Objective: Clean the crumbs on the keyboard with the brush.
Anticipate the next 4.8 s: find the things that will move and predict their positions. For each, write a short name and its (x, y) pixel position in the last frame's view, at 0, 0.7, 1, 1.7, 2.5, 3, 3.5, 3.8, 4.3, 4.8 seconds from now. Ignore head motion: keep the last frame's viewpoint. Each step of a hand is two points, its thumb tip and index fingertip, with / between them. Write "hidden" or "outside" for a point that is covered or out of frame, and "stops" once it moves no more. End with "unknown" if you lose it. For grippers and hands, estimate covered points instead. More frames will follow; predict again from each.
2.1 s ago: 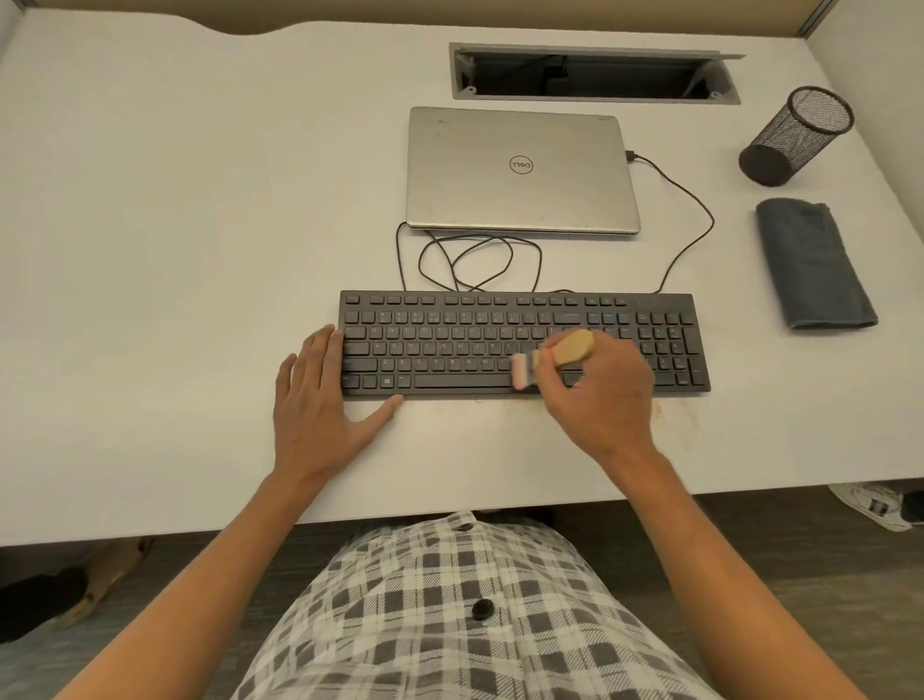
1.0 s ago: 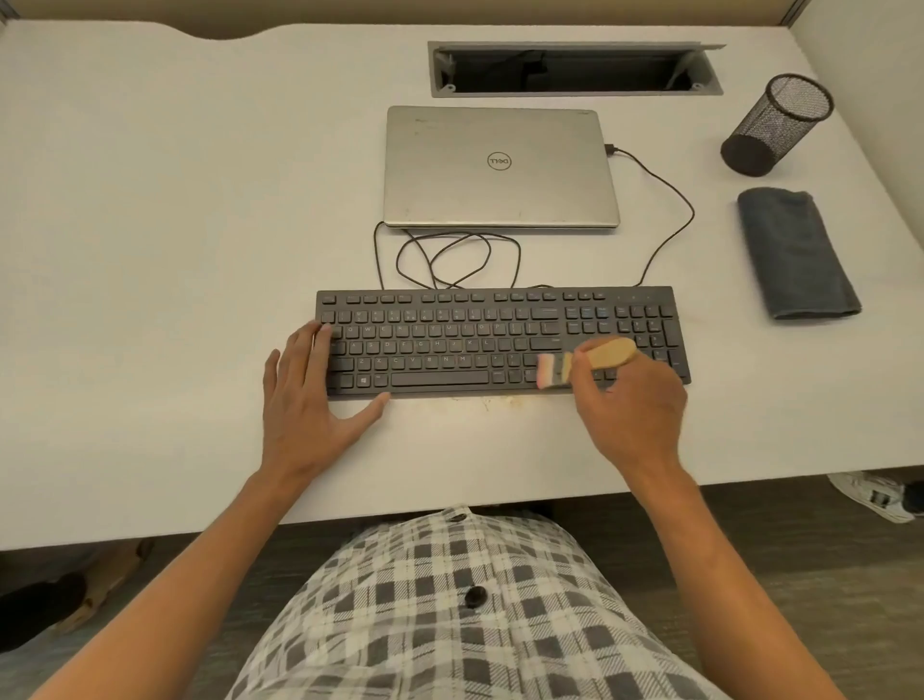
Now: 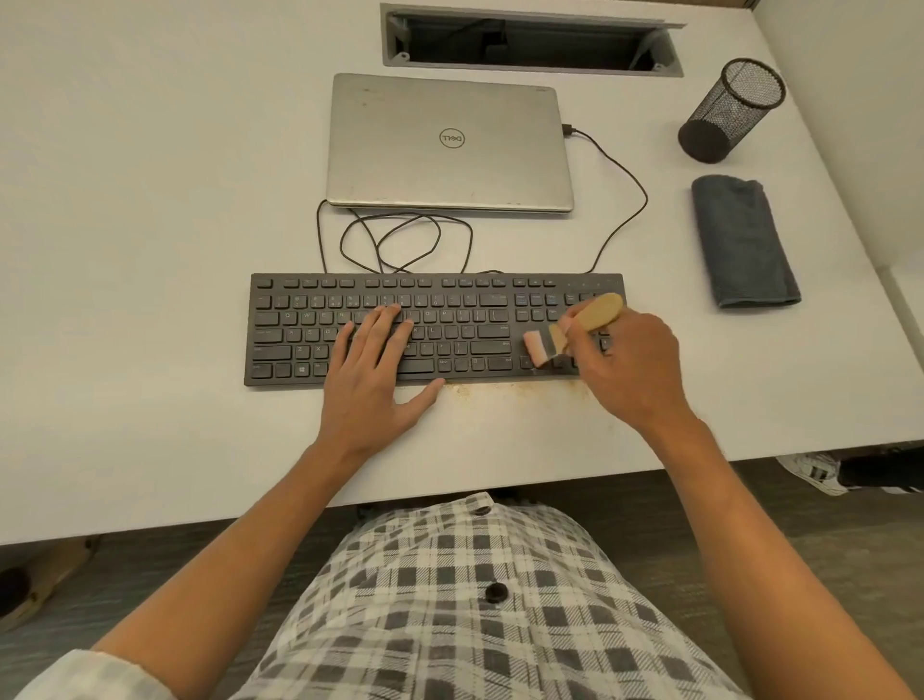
small wooden-handled brush: (573, 328) (528, 342) (512, 347) (485, 356) (447, 351) (319, 354) (454, 357) (578, 356) (674, 354) (612, 343)
left hand: (433, 375)/(399, 319) (433, 374)/(400, 320) (434, 374)/(400, 319) (433, 375)/(400, 320) (327, 383)/(277, 334) (314, 384)/(245, 327) (344, 388)/(292, 336) (395, 377)/(354, 328) (452, 368)/(414, 322) (495, 358)/(465, 311)
right hand: (569, 317)/(560, 324) (520, 333)/(519, 347) (505, 333)/(503, 347) (475, 343)/(479, 358) (434, 336)/(441, 358) (304, 348)/(310, 361) (455, 346)/(451, 356) (576, 345)/(567, 346) (673, 342)/(663, 349) (608, 335)/(597, 336)

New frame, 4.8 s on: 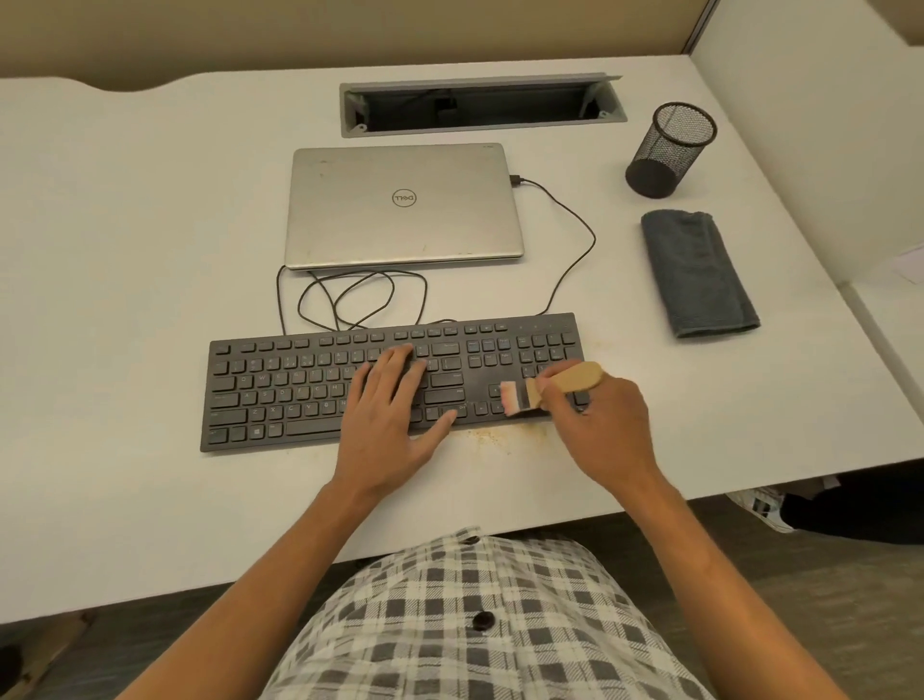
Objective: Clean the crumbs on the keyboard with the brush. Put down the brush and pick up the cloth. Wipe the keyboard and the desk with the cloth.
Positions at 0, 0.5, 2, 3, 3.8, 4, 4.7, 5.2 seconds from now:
small wooden-handled brush: (552, 387) (574, 375) (619, 229) (591, 203) stops
folded dark grey cloth: (697, 274) (697, 274) (697, 274) (697, 274) (671, 261) (606, 301) (566, 356) (459, 367)
left hand: (447, 407)/(418, 361) (457, 406)/(428, 361) (553, 296)/(533, 245) (512, 362)/(499, 326) (420, 382)/(406, 342) (395, 390)/(381, 348) (283, 436)/(214, 347) (246, 453)/(213, 343)
right hand: (548, 378)/(538, 380) (565, 364)/(554, 372) (629, 235)/(634, 239) (615, 202)/(634, 195) (672, 264)/(684, 237) (612, 305)/(621, 266) (529, 335)/(545, 294) (407, 349)/(426, 308)

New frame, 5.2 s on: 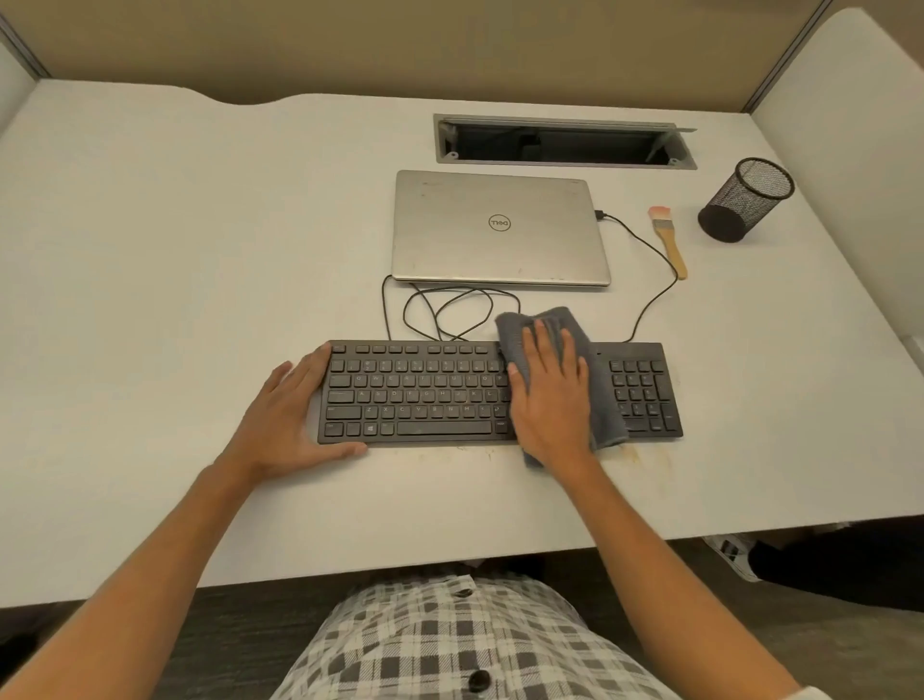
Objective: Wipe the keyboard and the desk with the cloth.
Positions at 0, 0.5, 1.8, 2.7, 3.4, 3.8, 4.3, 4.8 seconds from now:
folded dark grey cloth: (559, 384) (361, 383) (644, 384) (509, 385) (361, 389) (385, 387) (581, 385) (658, 384)
left hand: (365, 449)/(333, 342) (328, 427)/(340, 356) (351, 443)/(327, 347) (358, 447)/(326, 345) (348, 432)/(335, 363) (352, 441)/(328, 349) (357, 446)/(328, 347) (358, 448)/(328, 347)
right hand: (518, 363)/(532, 326) (307, 379)/(336, 332) (615, 367)/(630, 331) (455, 368)/(469, 325) (309, 382)/(335, 331) (349, 386)/(360, 337) (560, 374)/(570, 331) (625, 368)/(651, 331)

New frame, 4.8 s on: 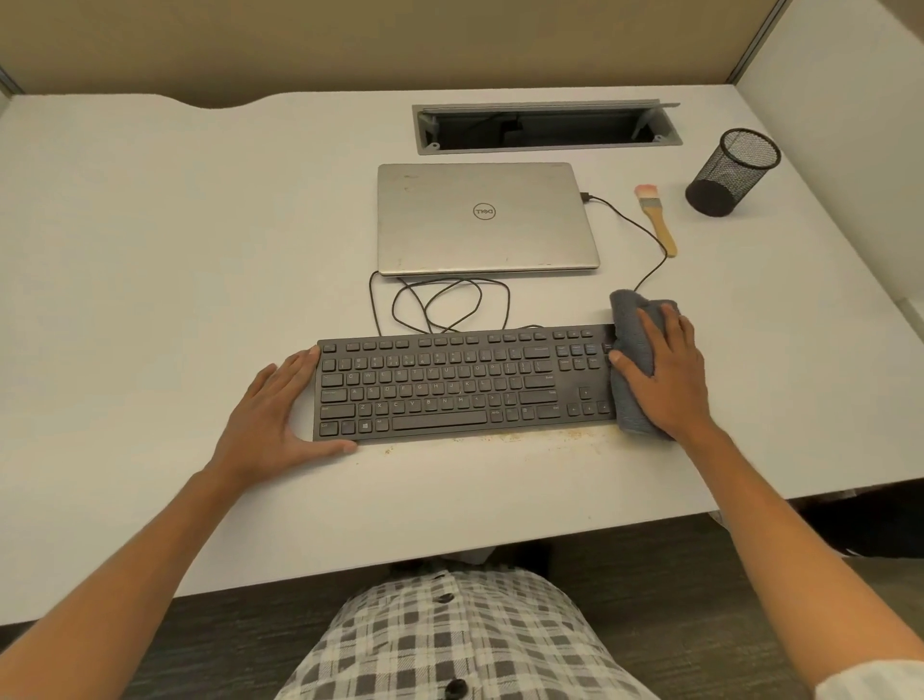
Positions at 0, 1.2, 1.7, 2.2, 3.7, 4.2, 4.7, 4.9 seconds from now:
folded dark grey cloth: (651, 364) (354, 391) (459, 381) (655, 360) (353, 391) (518, 375) (626, 366) (626, 367)
left hand: (352, 446)/(317, 347) (326, 417)/(326, 359) (352, 444)/(317, 346) (354, 444)/(319, 345) (334, 427)/(327, 364) (351, 447)/(318, 347) stops
right hand: (617, 350)/(642, 311) (308, 398)/(323, 341) (434, 384)/(446, 329) (637, 352)/(652, 309) (322, 401)/(321, 344) (498, 374)/(497, 324) (615, 360)/(618, 314) (612, 358)/(618, 314)

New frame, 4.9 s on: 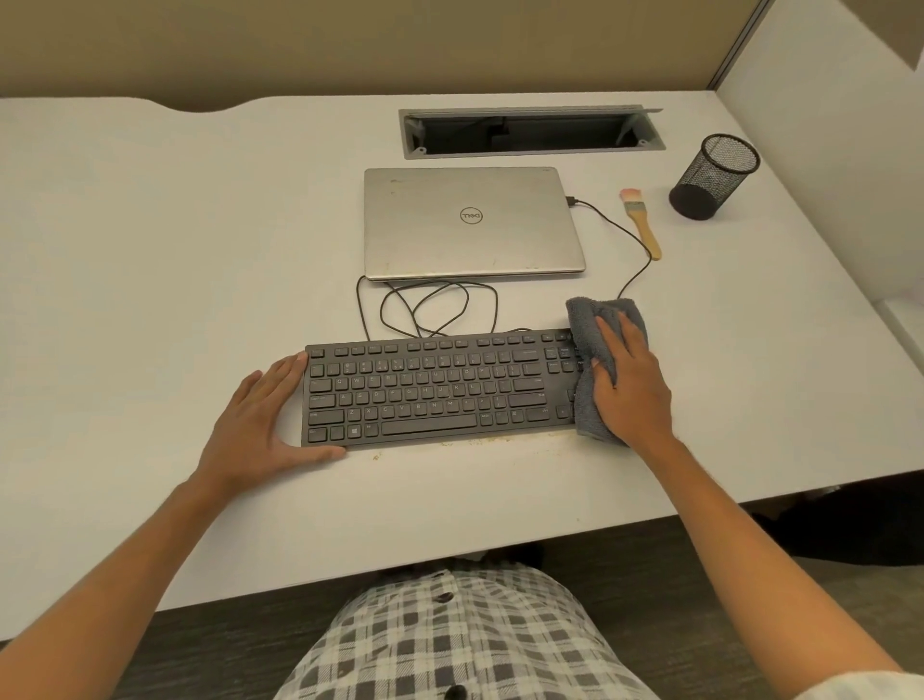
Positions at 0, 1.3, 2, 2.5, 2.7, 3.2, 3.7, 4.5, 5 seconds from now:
folded dark grey cloth: (612, 369) (562, 373) (635, 354) (724, 351) (723, 349) (712, 340) (659, 341) (717, 391) (667, 420)
black wired keyboard: (478, 385) (478, 385) (478, 385) (478, 385) (485, 381) (478, 365) (480, 255) (476, 274) (477, 301)
left hand: (342, 452)/(305, 351) (339, 451)/(304, 352) (372, 415)/(325, 339) (505, 438)/(479, 324) (501, 439)/(478, 325) (499, 422)/(477, 314) (501, 316)/(456, 210) (510, 335)/(461, 221) (518, 358)/(457, 244)
right hand: (599, 360)/(604, 317) (554, 372)/(555, 327) (654, 334)/(654, 293) (699, 346)/(703, 315) (694, 339)/(699, 308) (685, 334)/(683, 301) (639, 345)/(617, 312) (709, 370)/(697, 339) (626, 420)/(624, 375)

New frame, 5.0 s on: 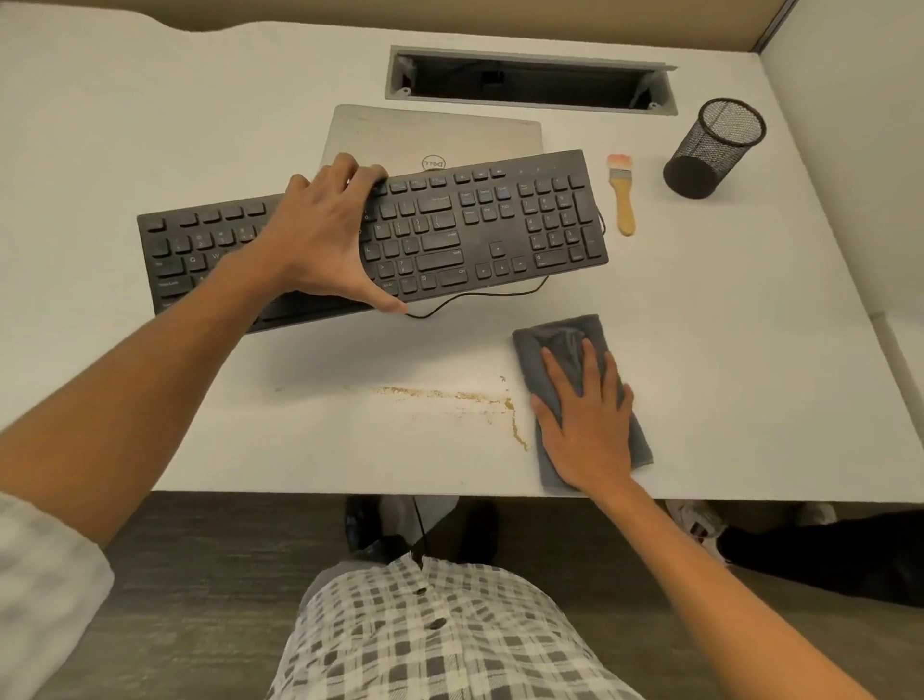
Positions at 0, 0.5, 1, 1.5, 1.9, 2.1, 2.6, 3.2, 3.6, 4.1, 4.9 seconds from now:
folded dark grey cloth: (580, 401) (426, 404) (291, 332) (344, 374) (406, 364) (422, 366) (390, 422) (372, 447) (392, 441) (372, 437) (449, 433)
black wired keyboard: (378, 244) (343, 234) (338, 208) (346, 231) (353, 243) (359, 254) (364, 264) (358, 281) (357, 292) (358, 295) (354, 300)
left hand: (406, 307)/(374, 183) (368, 301)/(341, 176) (352, 283)/(336, 154) (360, 300)/(350, 172) (363, 314)/(357, 183) (368, 322)/(364, 191) (374, 337)/(373, 202) (368, 358)/(371, 214) (366, 368)/(370, 223) (367, 373)/(373, 229) (363, 377)/(370, 239)
right hand: (535, 394)/(550, 349) (399, 414)/(386, 369) (293, 331)/(237, 330) (354, 396)/(298, 390) (400, 374)/(360, 349) (409, 378)/(375, 342) (381, 431)/(343, 396) (363, 459)/(323, 435) (379, 475)/(335, 446) (358, 469)/(312, 441) (443, 440)/(411, 400)

